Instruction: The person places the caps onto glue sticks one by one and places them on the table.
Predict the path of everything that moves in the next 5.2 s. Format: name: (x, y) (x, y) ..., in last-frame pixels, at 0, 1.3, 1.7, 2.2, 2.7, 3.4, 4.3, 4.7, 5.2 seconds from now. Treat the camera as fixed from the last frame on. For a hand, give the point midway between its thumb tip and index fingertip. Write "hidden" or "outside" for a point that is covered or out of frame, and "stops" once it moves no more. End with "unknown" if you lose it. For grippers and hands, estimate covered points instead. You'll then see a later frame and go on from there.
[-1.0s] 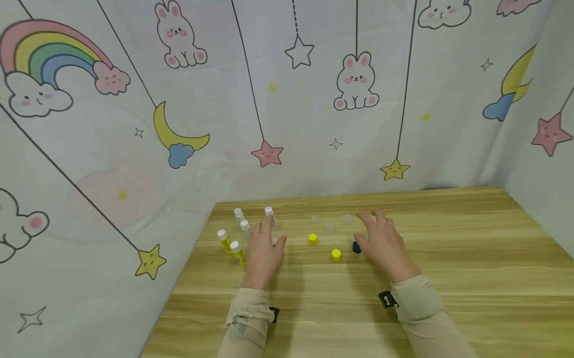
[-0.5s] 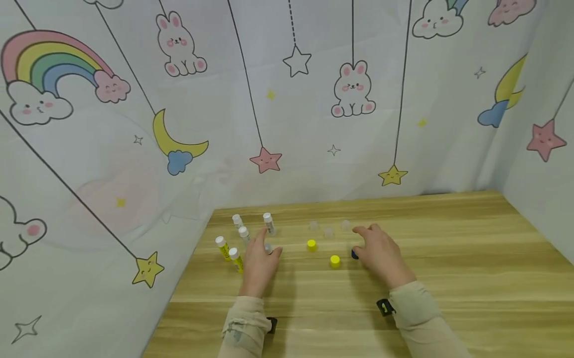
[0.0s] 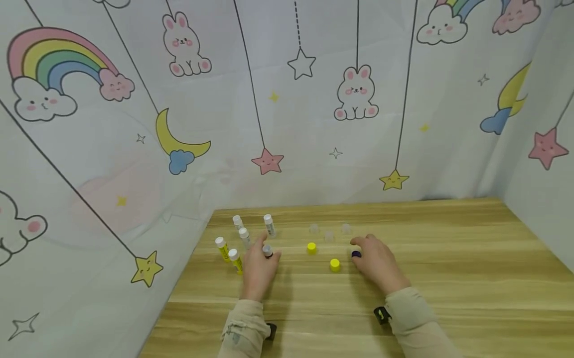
dark blue glue stick: (268, 253) (268, 255) (268, 255) (268, 256) (265, 254) (271, 246) (295, 236) (300, 237) (307, 237)
dark blue cap: (356, 255) (354, 256) (354, 256) (354, 256) (353, 255) (357, 242) (356, 235) stops
left hand: (269, 241) (269, 255) (268, 257) (268, 259) (264, 256) (269, 248) (292, 236) (297, 238) (302, 236)
right hand: (346, 248) (344, 254) (344, 255) (345, 255) (343, 254) (347, 242) (345, 233) stops

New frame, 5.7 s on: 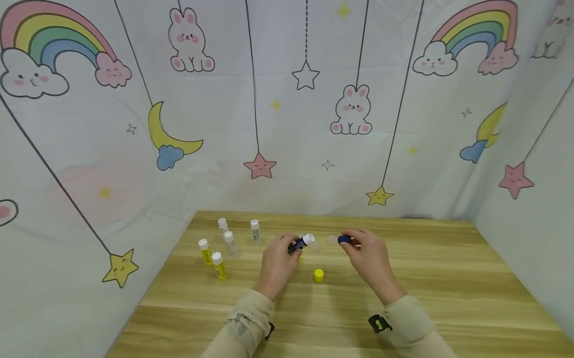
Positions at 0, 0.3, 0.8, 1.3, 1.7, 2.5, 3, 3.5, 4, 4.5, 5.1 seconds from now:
dark blue glue stick: (300, 244) (303, 244) (308, 244) (312, 245) (314, 246) (315, 248) (316, 248) (317, 248) stops
dark blue cap: (344, 239) (344, 239) (343, 237) (341, 237) (340, 238) (334, 241) stops
left hand: (296, 244) (298, 244) (302, 244) (306, 245) (309, 247) (310, 248) (311, 248) (311, 248) stops

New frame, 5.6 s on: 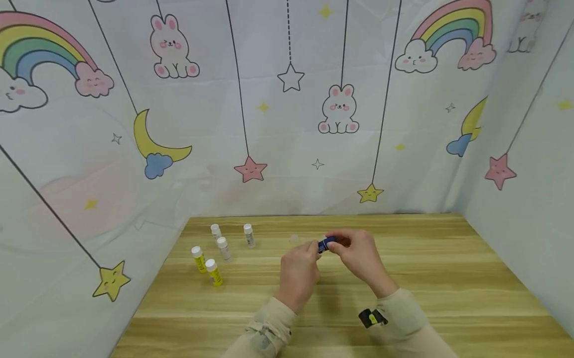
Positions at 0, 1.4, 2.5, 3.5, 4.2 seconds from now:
dark blue glue stick: (321, 247) (337, 249) (377, 258) (426, 272) (453, 277)
dark blue cap: (330, 242) (350, 240) (387, 247) (435, 259) (463, 264)
left hand: (313, 250) (290, 243) (257, 232) (218, 244) (212, 251)
right hand: (321, 239) (339, 238) (375, 247) (420, 259) (447, 264)

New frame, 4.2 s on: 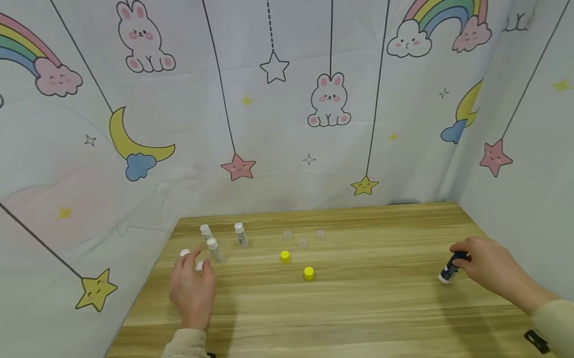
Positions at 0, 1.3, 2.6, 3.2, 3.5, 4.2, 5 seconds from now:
dark blue glue stick: (449, 271) (458, 279) stops
dark blue cap: (459, 258) (467, 265) hidden hidden (466, 270) stops
yellow glue stick: (200, 267) (200, 267) (204, 276) (203, 276) (203, 276) (204, 271) (220, 259)
left hand: (202, 254) (200, 260) (202, 269) (202, 273) (203, 273) (203, 269) (220, 256)
right hand: (442, 257) (449, 264) (425, 246) (391, 239) (380, 243) (360, 247) (339, 255)

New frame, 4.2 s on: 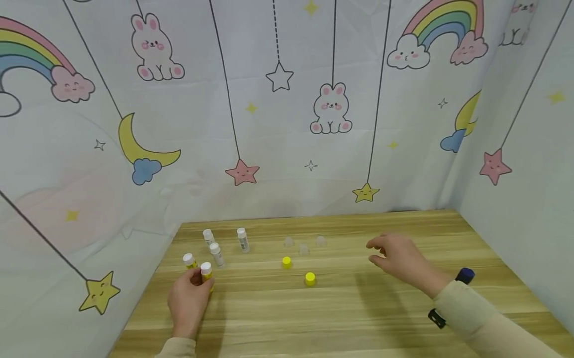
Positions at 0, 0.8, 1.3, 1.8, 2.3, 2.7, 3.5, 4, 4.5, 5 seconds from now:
yellow glue stick: (207, 273) (223, 262) (227, 260) (230, 258) (232, 257) (234, 257) (234, 258) (234, 257) (241, 255) (254, 256)
left hand: (206, 273) (222, 259) (226, 257) (229, 257) (232, 256) (234, 255) (233, 256) (234, 256) (240, 254) (254, 253)
right hand: (362, 252) (341, 261) (333, 264) (324, 266) (317, 268) (311, 271) (302, 278) (298, 283) (298, 279) (301, 270)

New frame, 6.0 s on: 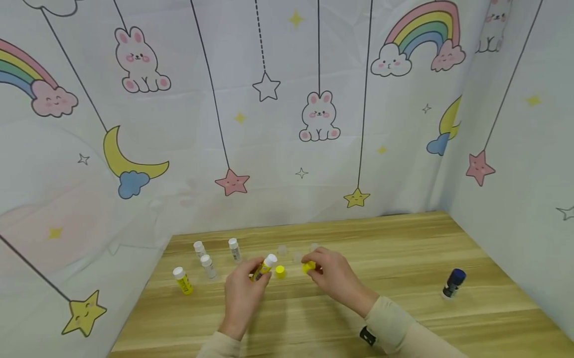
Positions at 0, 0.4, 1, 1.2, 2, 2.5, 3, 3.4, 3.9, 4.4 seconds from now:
yellow glue stick: (265, 266) (269, 267) (274, 268) (278, 269) (285, 270) (288, 271) stops
left hand: (264, 264) (267, 265) (274, 267) (276, 268) (282, 269) (286, 271) (286, 272) stops

